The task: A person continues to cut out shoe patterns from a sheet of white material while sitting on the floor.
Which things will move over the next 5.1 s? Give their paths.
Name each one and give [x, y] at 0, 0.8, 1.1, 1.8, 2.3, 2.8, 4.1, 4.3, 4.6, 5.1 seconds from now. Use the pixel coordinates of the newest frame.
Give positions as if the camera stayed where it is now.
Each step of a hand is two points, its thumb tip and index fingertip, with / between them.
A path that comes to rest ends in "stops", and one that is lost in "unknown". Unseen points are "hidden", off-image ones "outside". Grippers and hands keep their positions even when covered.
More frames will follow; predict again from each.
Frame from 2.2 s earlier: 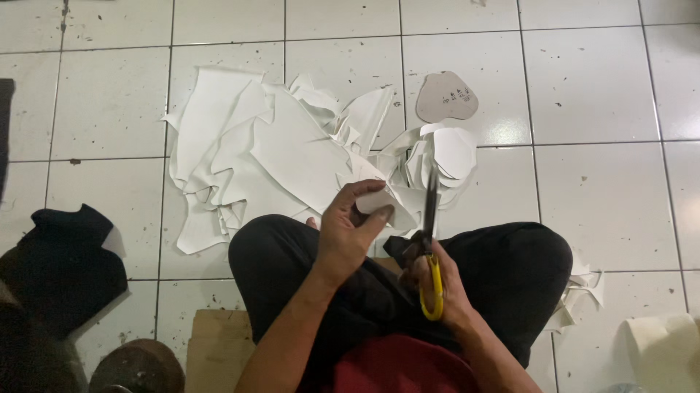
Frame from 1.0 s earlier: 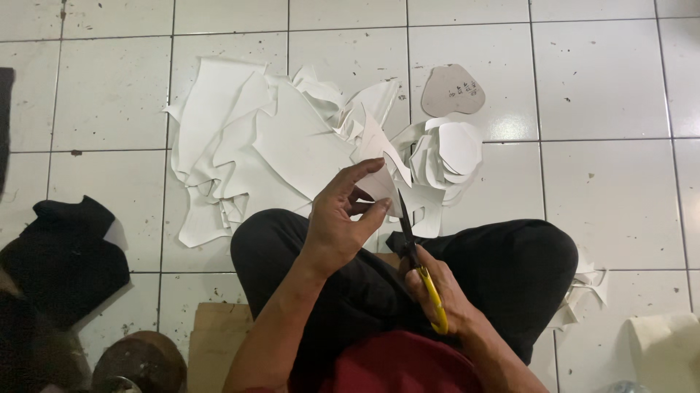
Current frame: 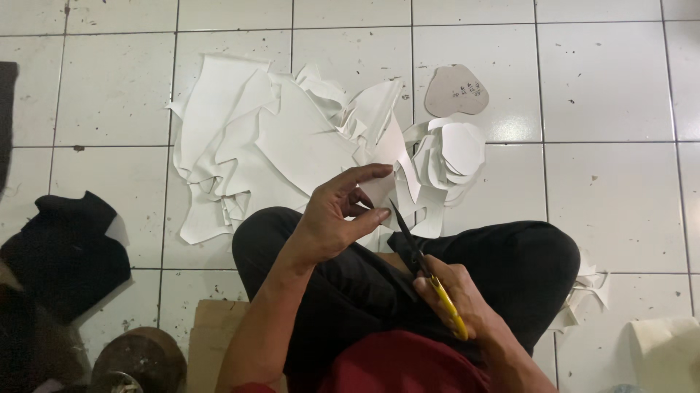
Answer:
curved white strip of material: [390, 180] [400, 188] [404, 189] [416, 214] [413, 209] [409, 201] [400, 189] stops
left hand: [389, 221]/[391, 178] [390, 234]/[407, 183] [394, 235]/[408, 185] [399, 235]/[424, 193] [397, 232]/[416, 190] [393, 225]/[408, 183] [395, 226]/[393, 182] [398, 227]/[398, 184] stops
right hand: [415, 285]/[422, 296] [416, 284]/[417, 291] [417, 285]/[422, 294] [434, 296]/[416, 296] [424, 283]/[429, 300] [428, 285]/[427, 300] [421, 290]/[413, 294] [420, 285]/[415, 293] stops

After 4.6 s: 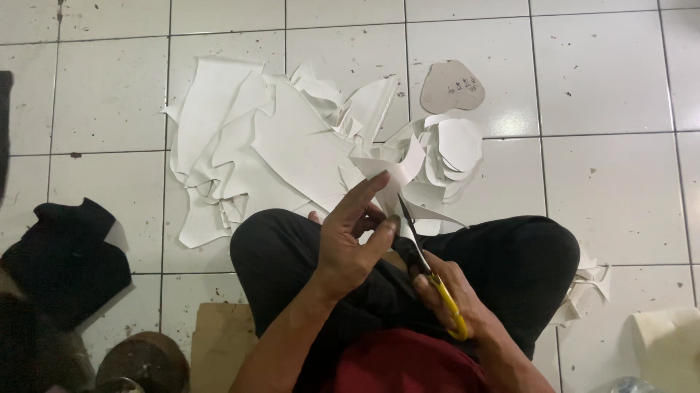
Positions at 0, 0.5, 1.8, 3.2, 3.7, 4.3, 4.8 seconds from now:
curved white strip of material: [395, 187] [396, 189] [400, 198] [410, 222] [410, 219] [402, 204] [397, 197]
left hand: [396, 230]/[388, 184] [397, 227]/[391, 182] [393, 219]/[397, 184] [395, 237]/[424, 199] [399, 224]/[417, 195] [400, 224]/[405, 189] [404, 228]/[396, 194]
right hand: [415, 283]/[411, 292] [416, 284]/[415, 291] [418, 289]/[412, 291] [436, 288]/[423, 304] [437, 287]/[430, 306] [434, 286]/[426, 301] [420, 284]/[414, 290]

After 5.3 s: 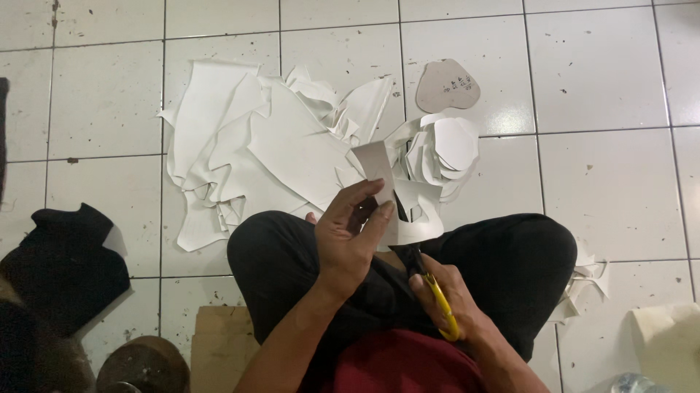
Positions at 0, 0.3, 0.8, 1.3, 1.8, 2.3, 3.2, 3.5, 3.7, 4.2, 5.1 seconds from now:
yellow-handled scissors: [423, 267] [427, 260] [431, 258] [431, 256] [433, 250] [411, 248] [463, 210] [473, 212] [444, 234] [414, 261] [413, 253]
curved white strip of material: [387, 203] [406, 214] [407, 214] [406, 216] [414, 249] [389, 237] [423, 255] [425, 241] [386, 205] [362, 162] [385, 171]
left hand: [390, 215]/[382, 191] [410, 231]/[404, 202] [411, 230]/[408, 201] [404, 231]/[403, 202] [418, 244]/[420, 216] [384, 210]/[372, 190] [426, 309]/[428, 285] [415, 285]/[410, 268] [385, 211]/[379, 204] [386, 198]/[383, 181] [389, 206]/[389, 188]
right hand: [410, 283]/[413, 293] [409, 276]/[404, 274] [416, 268]/[417, 279] [418, 271]/[425, 284] [421, 262]/[412, 268] [404, 264]/[398, 279] [422, 234]/[436, 229] [450, 222]/[453, 225] [426, 246]/[423, 255] [402, 284]/[390, 280] [407, 275]/[395, 272]

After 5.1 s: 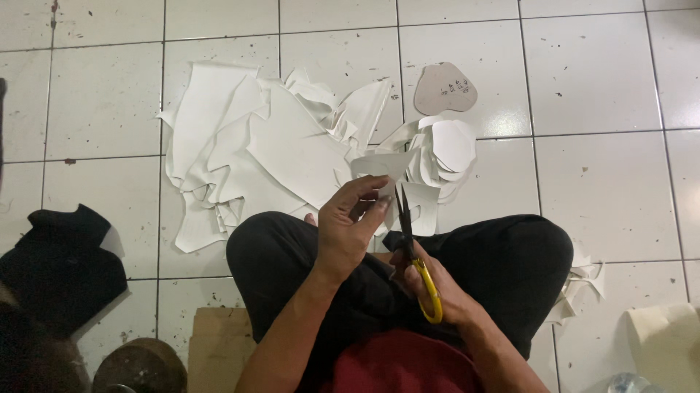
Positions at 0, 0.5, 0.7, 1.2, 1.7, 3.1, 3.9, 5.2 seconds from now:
yellow-handled scissors: [412, 253] [419, 243] [419, 243] [416, 242] [425, 240] [420, 245] [424, 245] [434, 239]
curved white strip of material: [385, 172] [392, 180] [392, 180] [385, 181] [386, 183] [376, 180] [379, 185] [445, 147]
left hand: [389, 207]/[389, 188] [407, 213]/[401, 189] [408, 215]/[402, 189] [401, 211]/[395, 186] [407, 221]/[404, 193] [390, 218]/[393, 199] [392, 220]/[392, 203] [462, 175]/[458, 143]
right hand: [406, 276]/[394, 273] [411, 259]/[398, 269] [409, 255]/[399, 271] [407, 260]/[400, 266] [417, 252]/[408, 259] [408, 270]/[414, 270] [416, 257]/[421, 273] [417, 241]/[421, 250]

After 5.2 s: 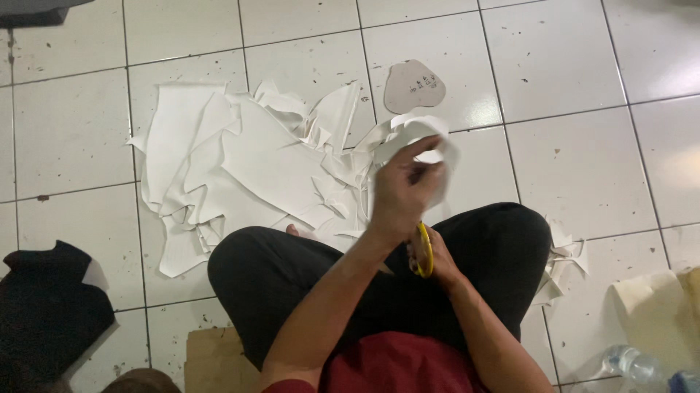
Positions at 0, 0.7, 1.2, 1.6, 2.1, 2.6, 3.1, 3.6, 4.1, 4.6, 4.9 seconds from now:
yellow-handled scissors: [422, 238] [437, 219] [433, 221] [444, 219] [412, 245] [400, 253] [404, 251] [406, 253] stops
curved white strip of material: [424, 147] [513, 177] stops
wide white piece with slot: [408, 208] [408, 208] [408, 208] [388, 168] [360, 168] [354, 159] [357, 163] [357, 160] [357, 170] [367, 178] [373, 179]
left hand: [441, 175]/[436, 143] [350, 195]/[334, 182] [387, 214]/[392, 185] [387, 185]/[380, 173] [354, 190]/[356, 175] [378, 210]/[362, 178] [379, 214]/[366, 179] [375, 215]/[369, 178] [370, 213]/[364, 178] [377, 225]/[374, 184] [376, 227]/[373, 185]
right hand: [406, 241]/[410, 250] [432, 225]/[421, 244] [425, 226]/[416, 245] [437, 225]/[425, 239] [401, 260]/[395, 270] [393, 280]/[386, 279] [398, 271]/[394, 279] [400, 271]/[401, 282] [399, 282]/[402, 287] [400, 272]/[403, 280] [401, 275]/[407, 286]

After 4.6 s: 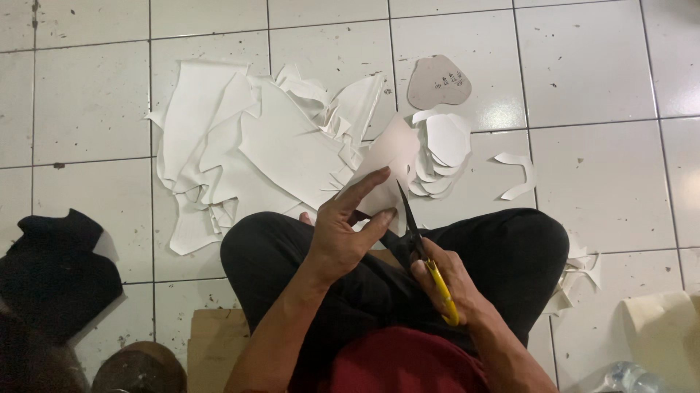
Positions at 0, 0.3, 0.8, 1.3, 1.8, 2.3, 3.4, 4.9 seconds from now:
yellow-handled scissors: [422, 252] [421, 251] [414, 265] [419, 260] [419, 259] [425, 263] [417, 267] [423, 269]
wide white piece with slot: [386, 171] [392, 173] [378, 199] [393, 211] [391, 210] [393, 213] [393, 210] [400, 225]
left hand: [392, 220]/[391, 178] [391, 222]/[389, 179] [371, 218]/[393, 182] [384, 231]/[411, 188] [385, 231]/[402, 184] [379, 221]/[398, 187] [384, 228]/[379, 186] [378, 225]/[396, 199]
right hand: [412, 268]/[415, 276] [413, 272]/[418, 283] [408, 291]/[416, 298] [409, 282]/[412, 291] [413, 280]/[402, 289] [416, 284]/[417, 295] [402, 283]/[400, 287] [425, 303]/[419, 296]

